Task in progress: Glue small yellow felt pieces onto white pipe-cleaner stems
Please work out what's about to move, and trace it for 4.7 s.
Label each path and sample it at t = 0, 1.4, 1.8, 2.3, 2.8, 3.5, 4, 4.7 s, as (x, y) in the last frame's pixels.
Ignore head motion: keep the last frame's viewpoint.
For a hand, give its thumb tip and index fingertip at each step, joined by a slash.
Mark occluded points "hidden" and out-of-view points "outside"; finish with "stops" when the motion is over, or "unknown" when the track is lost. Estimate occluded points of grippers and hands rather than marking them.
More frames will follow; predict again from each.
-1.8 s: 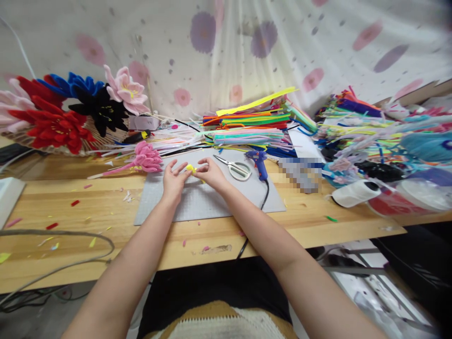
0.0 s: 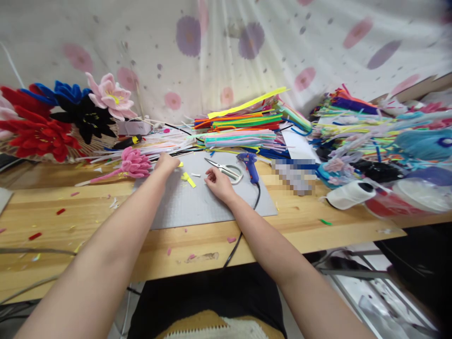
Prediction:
left hand: (181, 161)/(173, 154) (188, 180)/(186, 182) (189, 183)/(184, 180) (189, 178)/(184, 177) (185, 176)/(178, 172) (182, 175)/(188, 172) (175, 168)/(187, 169) (181, 174)/(181, 177)
right hand: (208, 180)/(206, 175) (206, 181)/(205, 177) (205, 181)/(204, 177) (187, 183)/(187, 174) (189, 185)/(185, 180) (185, 186)/(183, 185) (186, 186)/(184, 185) (191, 184)/(189, 180)

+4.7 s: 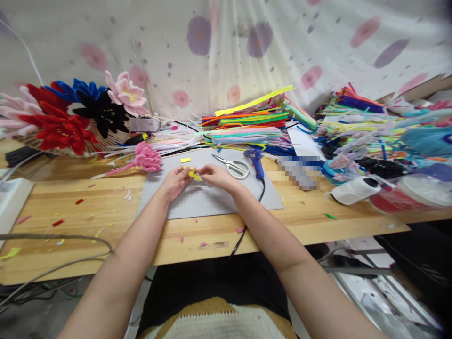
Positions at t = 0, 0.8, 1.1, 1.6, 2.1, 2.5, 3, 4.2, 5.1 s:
white-handled scissors: (232, 167) (232, 167) (232, 167) (232, 167) (232, 167) (232, 167) (228, 164) (206, 170) (205, 170)
long yellow felt strip: (194, 175) (196, 173) (197, 173) (198, 171) (195, 173) (193, 174) (182, 173) (179, 168) (180, 168)
left hand: (192, 167)/(191, 171) (199, 170)/(199, 172) (198, 169)/(199, 175) (200, 172)/(199, 176) (197, 171)/(199, 173) (193, 173)/(197, 175) (183, 171)/(186, 171) (180, 168)/(180, 171) (182, 168)/(182, 172)
right hand: (200, 178)/(198, 174) (195, 166)/(198, 159) (200, 162)/(204, 157) (201, 163)/(202, 157) (198, 166)/(200, 161) (218, 161)/(218, 159) (232, 167)/(234, 165) (210, 159)/(204, 186) (211, 159)/(204, 184)

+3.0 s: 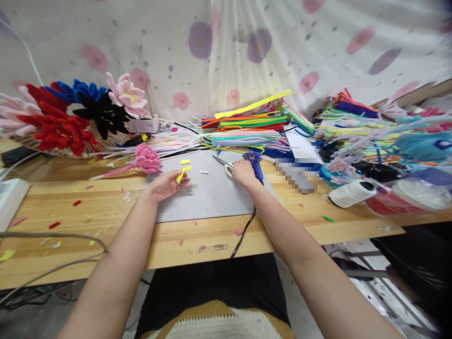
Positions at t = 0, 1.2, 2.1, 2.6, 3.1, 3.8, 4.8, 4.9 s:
white-handled scissors: (229, 167) (209, 175) stops
right hand: (232, 169)/(234, 167) (210, 161)/(204, 188) stops

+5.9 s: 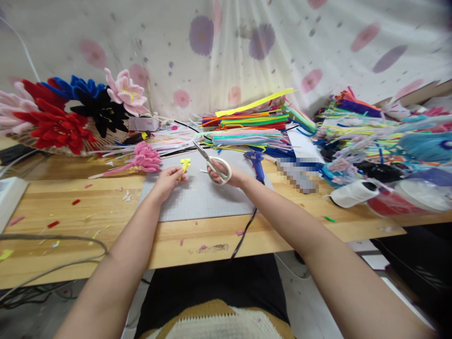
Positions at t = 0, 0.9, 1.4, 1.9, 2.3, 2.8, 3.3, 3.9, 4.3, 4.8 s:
white-handled scissors: (212, 163) (192, 167) (194, 160) (202, 158) (199, 160) (203, 157) (202, 156) (204, 156) (220, 174) (214, 176)
long yellow felt strip: (184, 169) (194, 183) (185, 174) (190, 166) (187, 167) (196, 182) (191, 181) (191, 177) (181, 172) (181, 174)
left hand: (187, 170)/(186, 173) (190, 184)/(189, 187) (187, 170)/(187, 173) (192, 164)/(193, 170) (189, 165)/(188, 169) (199, 178)/(200, 179) (195, 173)/(200, 179) (194, 174)/(194, 177) (182, 169)/(183, 171) (183, 171)/(183, 173)
right hand: (208, 159)/(210, 171) (190, 184)/(195, 179) (187, 177)/(195, 170) (189, 166)/(198, 164) (187, 168)/(196, 166) (196, 173)/(200, 167) (194, 172)/(197, 165) (197, 170)/(200, 166) (220, 163)/(218, 187) (216, 165)/(211, 190)

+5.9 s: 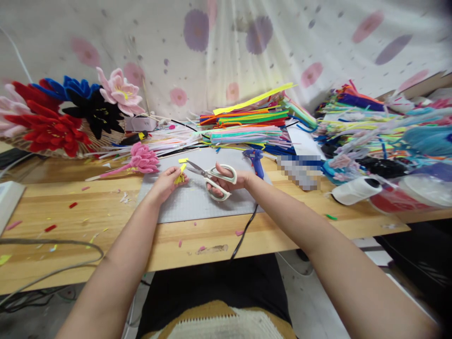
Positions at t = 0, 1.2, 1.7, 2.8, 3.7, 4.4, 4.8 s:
white-handled scissors: (212, 176) (228, 166) stops
long yellow felt strip: (181, 173) (185, 173) (187, 173) (193, 173) (189, 169) (192, 172) (192, 173)
left hand: (184, 169)/(182, 173) (187, 169)/(185, 172) (191, 169)/(190, 171) (194, 169)/(197, 171) (194, 171)/(193, 165) (194, 167)/(195, 170) (196, 169)/(197, 173)
right hand: (214, 164)/(209, 191) (226, 170)/(234, 166) (195, 167)/(202, 160) (193, 164)/(200, 156) stops

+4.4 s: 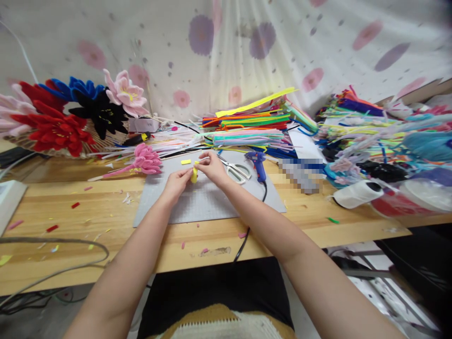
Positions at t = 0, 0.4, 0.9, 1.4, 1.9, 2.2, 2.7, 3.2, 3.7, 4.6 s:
white-handled scissors: (234, 169) (234, 169) (234, 169) (234, 169) (234, 169) (234, 169) (234, 169) (234, 169) (234, 169) (228, 180)
left hand: (197, 169)/(198, 171) (200, 170)/(200, 174) (200, 171)/(199, 176) (201, 172)/(200, 178) (197, 168)/(197, 170) (197, 168)/(197, 171) (197, 170)/(196, 170) (200, 176)/(196, 167) (199, 176)/(194, 166) (198, 178)/(194, 166)
right hand: (194, 166)/(200, 159) (195, 166)/(201, 159) (195, 166)/(202, 160) (199, 166)/(206, 160) (195, 169)/(206, 162) (195, 168)/(205, 162) (194, 166)/(206, 160) (196, 168)/(206, 161) (220, 166)/(221, 162) (228, 190)/(231, 183)

